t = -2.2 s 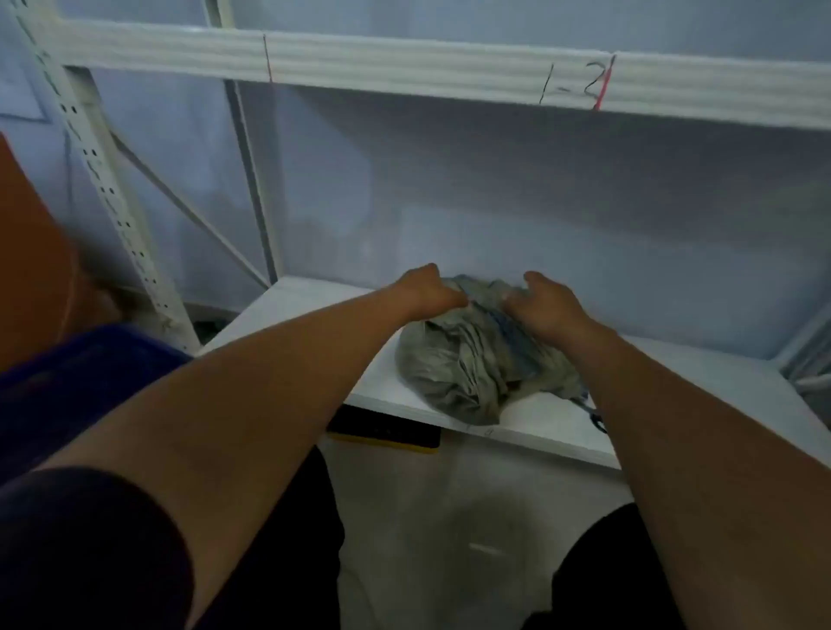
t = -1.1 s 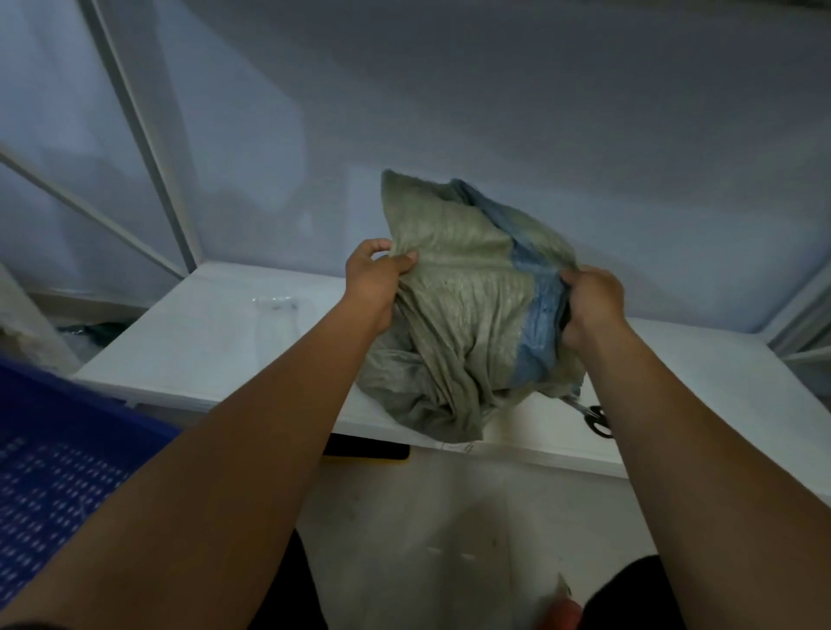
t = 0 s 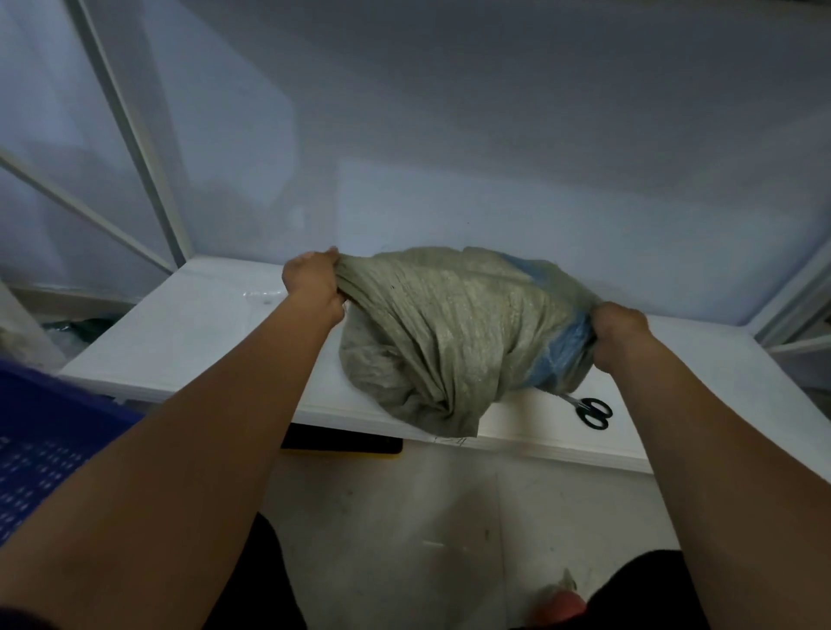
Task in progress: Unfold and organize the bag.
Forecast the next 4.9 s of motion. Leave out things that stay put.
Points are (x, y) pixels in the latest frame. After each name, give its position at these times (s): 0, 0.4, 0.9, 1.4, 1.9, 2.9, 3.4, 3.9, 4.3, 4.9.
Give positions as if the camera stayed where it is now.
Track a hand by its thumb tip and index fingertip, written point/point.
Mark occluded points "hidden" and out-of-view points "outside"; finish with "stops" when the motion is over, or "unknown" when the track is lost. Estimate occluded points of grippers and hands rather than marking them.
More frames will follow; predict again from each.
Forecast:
green woven sack with blue stripe: (457, 331) (454, 336) (450, 340) (451, 319) (443, 289) (409, 509) (395, 596) outside outside (411, 478)
left hand: (341, 255)/(337, 260) (402, 278)/(405, 289) (448, 362)/(409, 348) (430, 339)/(425, 320) (413, 316)/(402, 280) (370, 501)/(394, 525) (338, 501)/(323, 538) (356, 614)/(344, 596) (396, 502)/(388, 470) (286, 349)/(302, 299)
right hand: (578, 315)/(590, 315) (509, 303)/(504, 315) (447, 324)/(499, 310) (452, 315)/(463, 304) (455, 302)/(447, 274) (425, 437)/(437, 417) (423, 490)/(406, 495) (351, 575)/(369, 591) (405, 515)/(405, 507) (613, 348)/(596, 348)

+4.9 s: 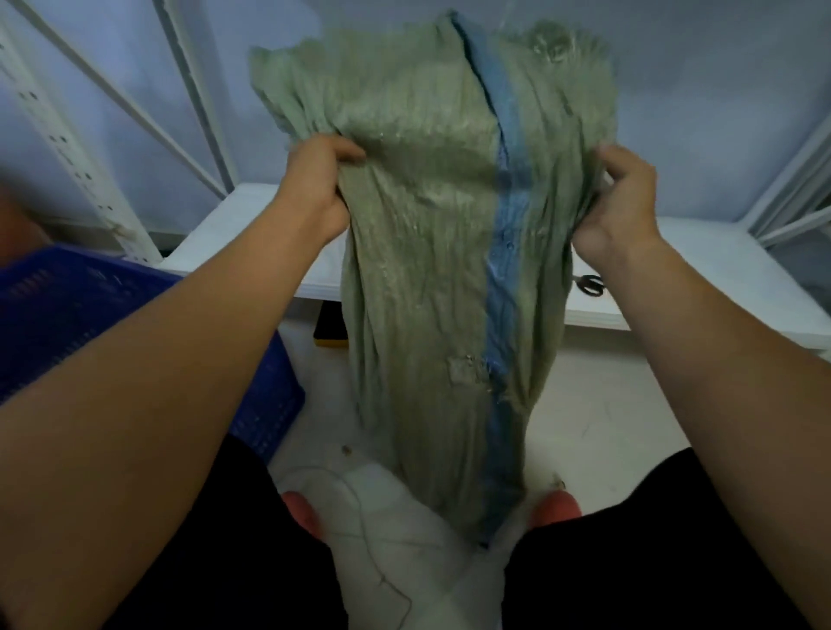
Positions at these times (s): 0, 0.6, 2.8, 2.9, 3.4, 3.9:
green woven sack with blue stripe: (448, 266) (455, 316) (464, 314) (460, 323) (459, 359) (444, 349)
left hand: (364, 169)/(369, 143) (312, 203)/(311, 172) (267, 142)/(355, 182) (322, 177)/(359, 204) (331, 206)/(337, 242) (456, 225)/(449, 238)
right hand: (584, 156)/(573, 158) (596, 191)/(595, 188) (650, 197)/(647, 207) (612, 173)/(631, 198) (576, 213)/(558, 214) (489, 204)/(460, 202)

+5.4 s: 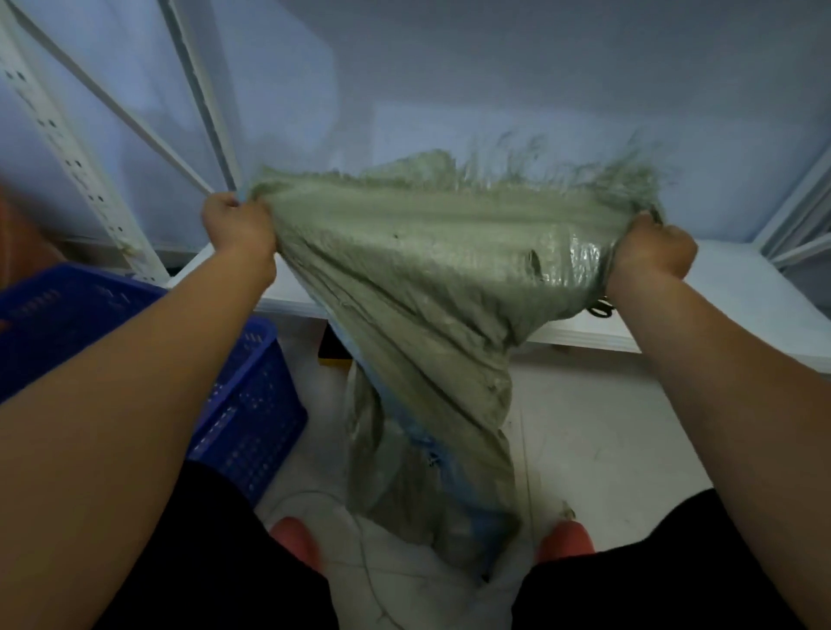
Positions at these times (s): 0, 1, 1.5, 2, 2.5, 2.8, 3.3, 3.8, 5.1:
green woven sack with blue stripe: (435, 344) (432, 349) (430, 364) (430, 365) (422, 357) (423, 346) (428, 386) (426, 407) (413, 390)
left hand: (257, 218)/(251, 207) (237, 159)/(240, 149) (257, 199)/(268, 203) (327, 231)/(323, 231) (281, 221)/(285, 206) (266, 194)/(289, 189) (300, 272)/(303, 277) (330, 271)/(328, 280) (360, 209)/(390, 214)
right hand: (641, 217)/(634, 227) (599, 190)/(591, 186) (578, 226)/(565, 221) (536, 246)/(534, 246) (587, 238)/(580, 221) (585, 242)/(562, 236) (571, 293)/(555, 288) (532, 284)/(537, 285) (454, 220)/(439, 220)

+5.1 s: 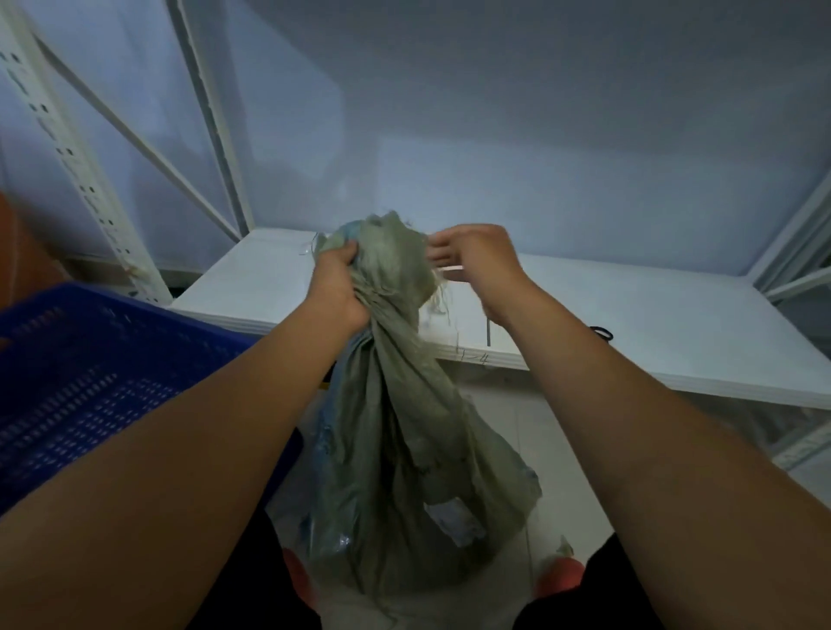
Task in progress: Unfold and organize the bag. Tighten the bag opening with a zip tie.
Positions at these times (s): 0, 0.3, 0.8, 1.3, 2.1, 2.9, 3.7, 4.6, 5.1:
green woven sack with blue stripe: (409, 422) (416, 404) (423, 404) (445, 407) (425, 392) (422, 406) stops
clear plastic zip tie packet: (323, 277) (323, 277) (323, 277) (323, 277) (323, 277) (309, 274) (341, 298) (350, 296) (296, 285)
left hand: (362, 242)/(391, 247) (413, 242)/(438, 237) (449, 245)/(370, 246) (480, 258)/(460, 266) (405, 257)/(400, 260) (333, 280)/(328, 290) (324, 314)/(330, 310) (321, 301)/(324, 297) (280, 305)/(271, 297)
right hand: (452, 255)/(438, 255) (457, 298)/(447, 321) (477, 230)/(437, 244) (492, 248)/(477, 250) (449, 286)/(486, 269) (349, 298)/(354, 289) (392, 284)/(389, 275) (385, 304)/(383, 301) (388, 246)/(380, 245)

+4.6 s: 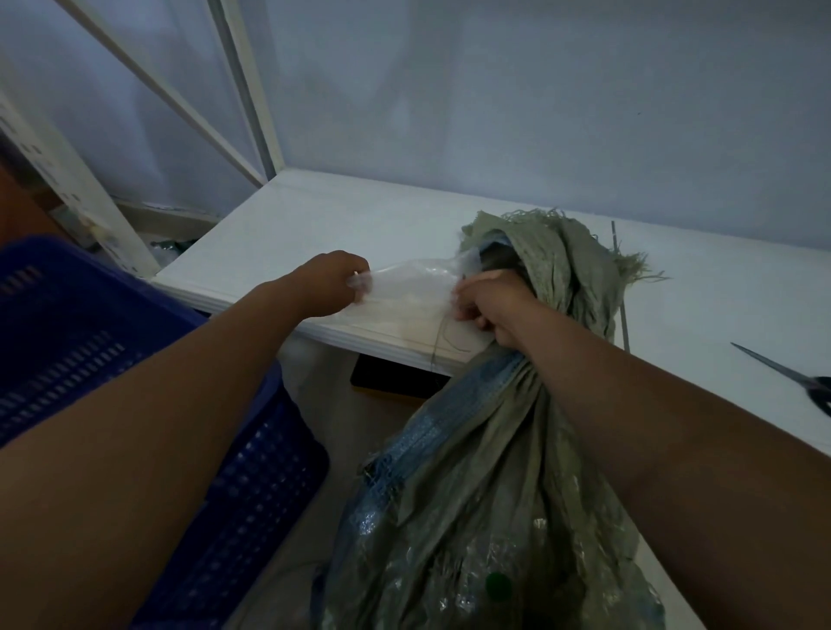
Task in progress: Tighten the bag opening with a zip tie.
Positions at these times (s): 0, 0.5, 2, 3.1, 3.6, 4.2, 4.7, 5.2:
green woven sack with blue stripe: (500, 455) (500, 455) (500, 455) (500, 455) (498, 466) (495, 455) (491, 511) (529, 518)
clear plastic zip tie packet: (405, 292) (322, 265) (291, 299) stops
white zip tie: hidden (431, 211) (511, 250) (530, 285) (510, 274) (508, 132) (567, 126) hidden
left hand: (359, 289)/(365, 282) (299, 290)/(289, 276) (472, 246)/(452, 212) (480, 236)/(454, 251) (606, 295)/(584, 320) (604, 289)/(595, 282) (588, 334)/(550, 341) (704, 377)/(712, 387)
right hand: (459, 302)/(456, 298) (476, 209)/(463, 205) (547, 265)/(550, 268) (600, 305)/(592, 304) (569, 298)/(553, 305) (571, 204)/(571, 205) (731, 251)/(698, 288) (706, 374)/(752, 373)

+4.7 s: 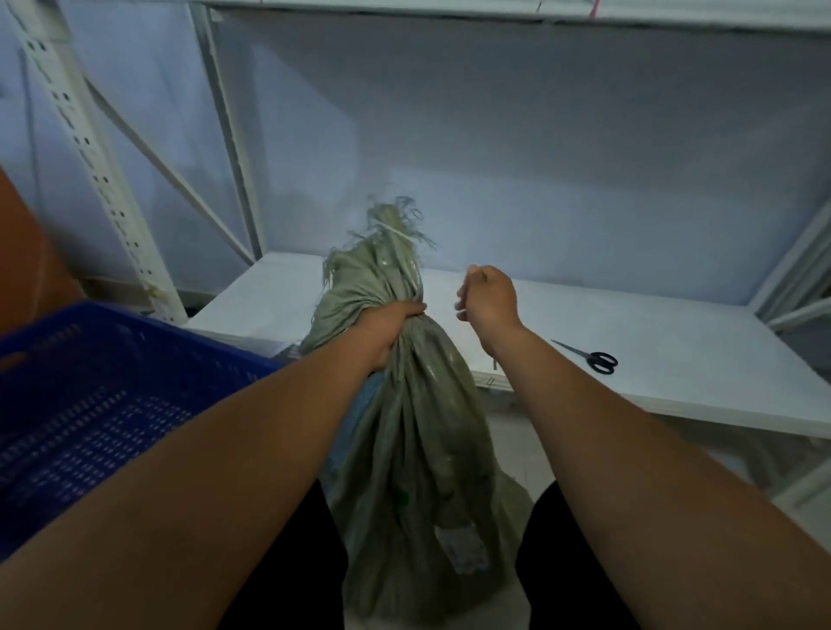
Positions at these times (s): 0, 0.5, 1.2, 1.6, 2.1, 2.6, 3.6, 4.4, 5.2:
green woven sack with blue stripe: (415, 429) (434, 419) (425, 428) (425, 432) (421, 454) (422, 441) (416, 438) (417, 463) (424, 478)
white zip tie: (413, 239) hidden hidden (435, 300) hidden hidden (390, 277) (424, 326) (427, 351)
left hand: (433, 309)/(426, 319) (465, 316)/(473, 321) (445, 295)/(440, 303) (440, 309)/(423, 312) (424, 359)/(414, 344) (429, 345)/(424, 336) (414, 289)/(410, 286) (413, 327)/(418, 332) (405, 352)/(420, 357)
right hand: (470, 275)/(460, 287) (478, 322)/(481, 314) (444, 298)/(441, 308) (446, 294)/(436, 296) (402, 326)/(404, 348) (443, 327)/(428, 337) (427, 299)/(418, 288) (430, 311)/(419, 306) (436, 337)/(422, 342)

